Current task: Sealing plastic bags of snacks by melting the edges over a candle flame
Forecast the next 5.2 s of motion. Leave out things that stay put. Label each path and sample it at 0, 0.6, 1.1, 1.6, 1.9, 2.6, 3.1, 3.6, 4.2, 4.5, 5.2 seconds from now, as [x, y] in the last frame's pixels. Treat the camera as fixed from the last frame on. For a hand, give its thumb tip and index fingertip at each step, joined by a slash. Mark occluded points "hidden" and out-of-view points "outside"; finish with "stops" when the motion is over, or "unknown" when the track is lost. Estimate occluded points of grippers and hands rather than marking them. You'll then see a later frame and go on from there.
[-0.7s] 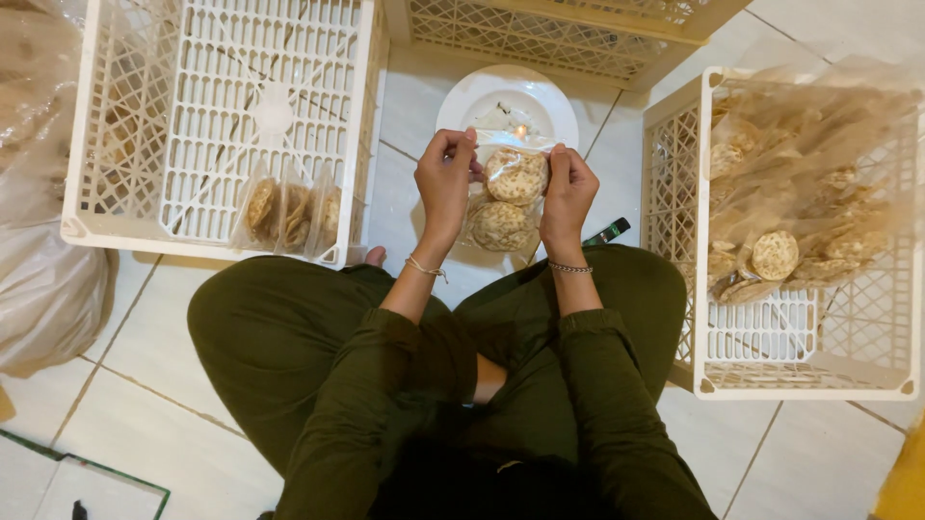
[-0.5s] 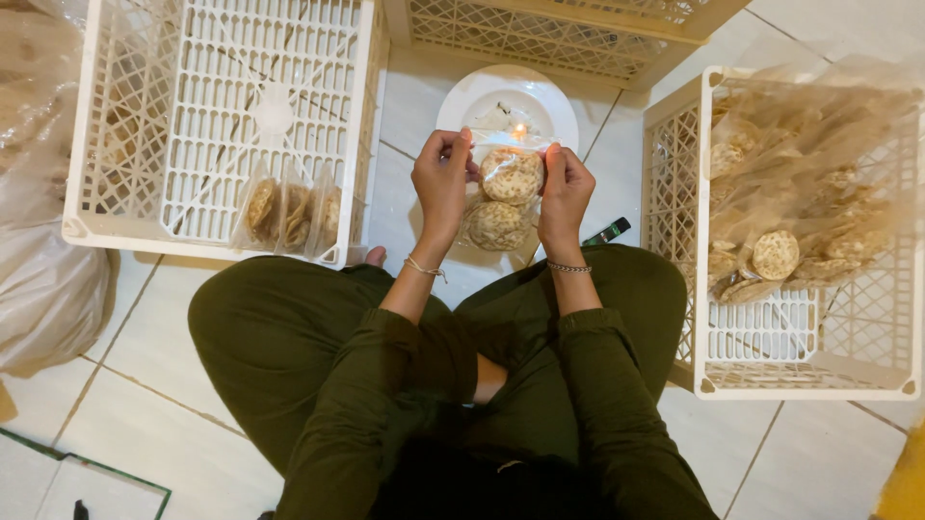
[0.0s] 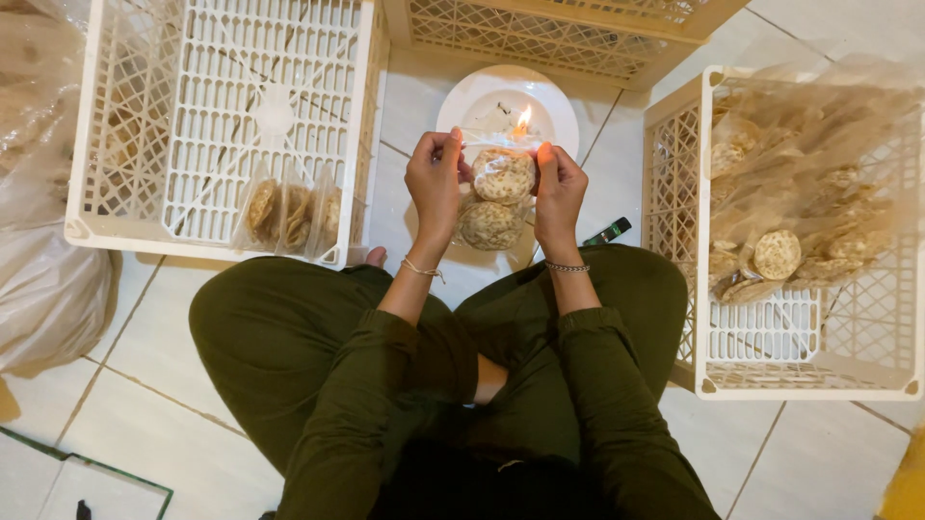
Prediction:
clear plastic bag of round crackers: [497, 195] [503, 187] [501, 201] [501, 210] [503, 212] [503, 215] [508, 210] [509, 195] [510, 191] stops
left hand: [455, 133]/[462, 148] [467, 141]/[472, 158] [480, 156]/[478, 166] [486, 170]/[487, 178] [491, 173]/[488, 183] [501, 181]/[497, 190] [510, 189]/[505, 183] [487, 161]/[488, 165] [476, 143]/[482, 149] [481, 141]/[484, 146] [482, 136]/[487, 138]
right hand: [546, 144]/[529, 162] [549, 159]/[542, 151] [524, 187]/[531, 170] [516, 195]/[522, 173] [515, 195]/[525, 170] [508, 194]/[510, 185] [513, 187]/[512, 183] [556, 165]/[562, 141] [553, 150]/[536, 153] [557, 147]/[539, 154] [559, 144]/[540, 149]

